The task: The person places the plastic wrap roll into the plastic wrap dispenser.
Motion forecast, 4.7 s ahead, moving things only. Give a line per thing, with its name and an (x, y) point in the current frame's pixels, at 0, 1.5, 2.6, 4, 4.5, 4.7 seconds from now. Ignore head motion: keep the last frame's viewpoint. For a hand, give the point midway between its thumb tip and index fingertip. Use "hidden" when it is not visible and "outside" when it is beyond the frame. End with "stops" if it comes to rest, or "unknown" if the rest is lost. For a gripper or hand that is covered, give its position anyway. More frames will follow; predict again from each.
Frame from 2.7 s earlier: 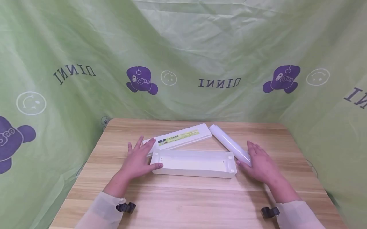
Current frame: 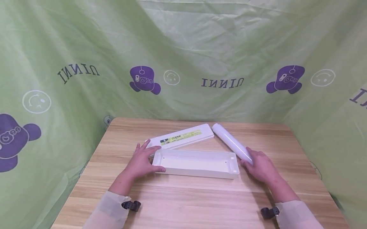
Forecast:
white plastic wrap roll: (233, 144) (231, 140) (224, 140) (214, 143) (210, 145) (207, 147)
right hand: (246, 155) (246, 151) (241, 150) (233, 151) (227, 153) (225, 154)

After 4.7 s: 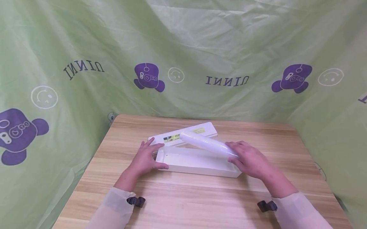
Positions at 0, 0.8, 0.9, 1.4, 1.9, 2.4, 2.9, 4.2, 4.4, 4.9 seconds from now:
white plastic wrap roll: (210, 145) (202, 150) (202, 150) (199, 153) (197, 155) (196, 157) stops
right hand: (228, 153) (220, 156) (219, 156) (215, 158) (212, 159) (209, 160) (208, 160) stops

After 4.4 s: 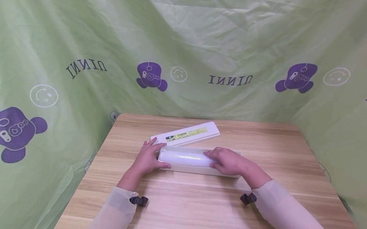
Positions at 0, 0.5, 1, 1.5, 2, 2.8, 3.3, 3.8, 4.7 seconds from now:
right hand: (208, 159) (208, 160) (210, 159) (212, 159) (213, 160) (219, 161) (223, 162) (226, 161) (233, 160)

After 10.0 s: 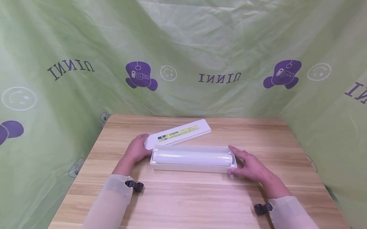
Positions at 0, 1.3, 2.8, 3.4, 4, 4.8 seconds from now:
white dispenser lid with green label: (177, 133) (174, 126) (184, 132) (190, 138) (193, 142) (194, 148)
left hand: (151, 144) (146, 139) (152, 142) (155, 144) (158, 146) (159, 150)

